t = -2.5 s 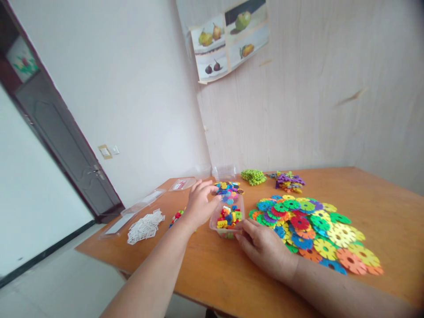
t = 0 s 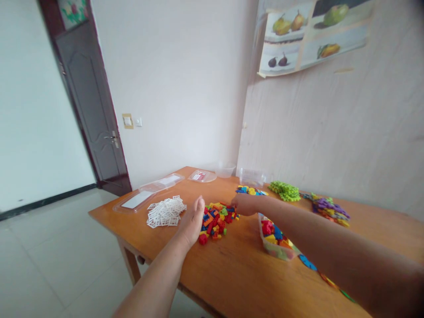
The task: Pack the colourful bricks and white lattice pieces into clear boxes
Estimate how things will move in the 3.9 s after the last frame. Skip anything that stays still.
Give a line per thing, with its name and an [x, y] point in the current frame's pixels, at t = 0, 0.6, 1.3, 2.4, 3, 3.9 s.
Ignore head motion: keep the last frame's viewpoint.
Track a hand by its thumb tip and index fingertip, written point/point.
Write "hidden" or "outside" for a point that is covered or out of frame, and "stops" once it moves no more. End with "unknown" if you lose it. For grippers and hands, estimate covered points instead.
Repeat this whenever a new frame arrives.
right hand: [241, 211]/[233, 212] [232, 208]/[225, 206] [231, 212]/[226, 209] [240, 217]/[240, 218] [257, 202]/[262, 205] [248, 223]/[244, 219]

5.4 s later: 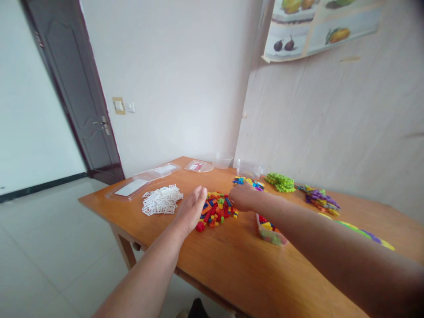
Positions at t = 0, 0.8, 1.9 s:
left hand: [205, 190]/[203, 187] [206, 190]/[203, 187] [193, 188]/[198, 184]
right hand: [239, 206]/[235, 204] [266, 195]/[271, 196] [242, 206]/[240, 203]

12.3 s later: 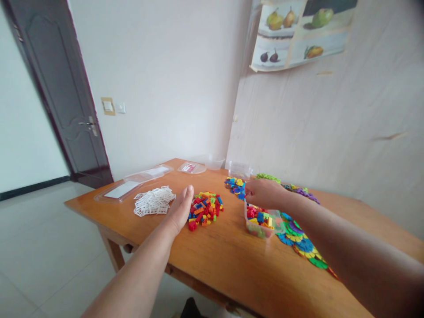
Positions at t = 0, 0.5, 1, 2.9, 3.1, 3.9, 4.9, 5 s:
right hand: [249, 197]/[248, 197] [244, 197]/[243, 200] [222, 208]/[224, 207] [226, 208]/[226, 206] [224, 208]/[224, 206] [224, 210]/[223, 209] [259, 197]/[260, 198] [254, 197]/[253, 197]

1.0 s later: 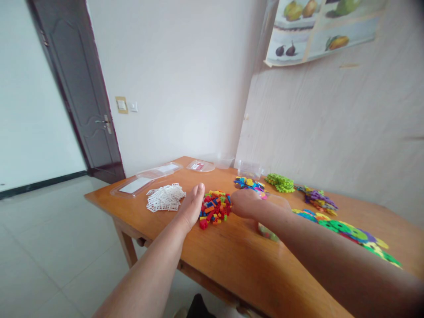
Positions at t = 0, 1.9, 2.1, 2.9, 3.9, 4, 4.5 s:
right hand: [233, 208]/[234, 207] [237, 208]/[236, 205] [235, 208]/[234, 206] [234, 209]/[233, 208] [272, 198]/[273, 198] [267, 197]/[266, 198] [239, 206]/[233, 204]

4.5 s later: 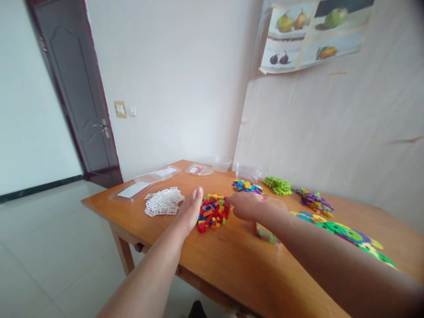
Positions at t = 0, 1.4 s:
right hand: [237, 209]/[231, 207] [251, 199]/[248, 200]

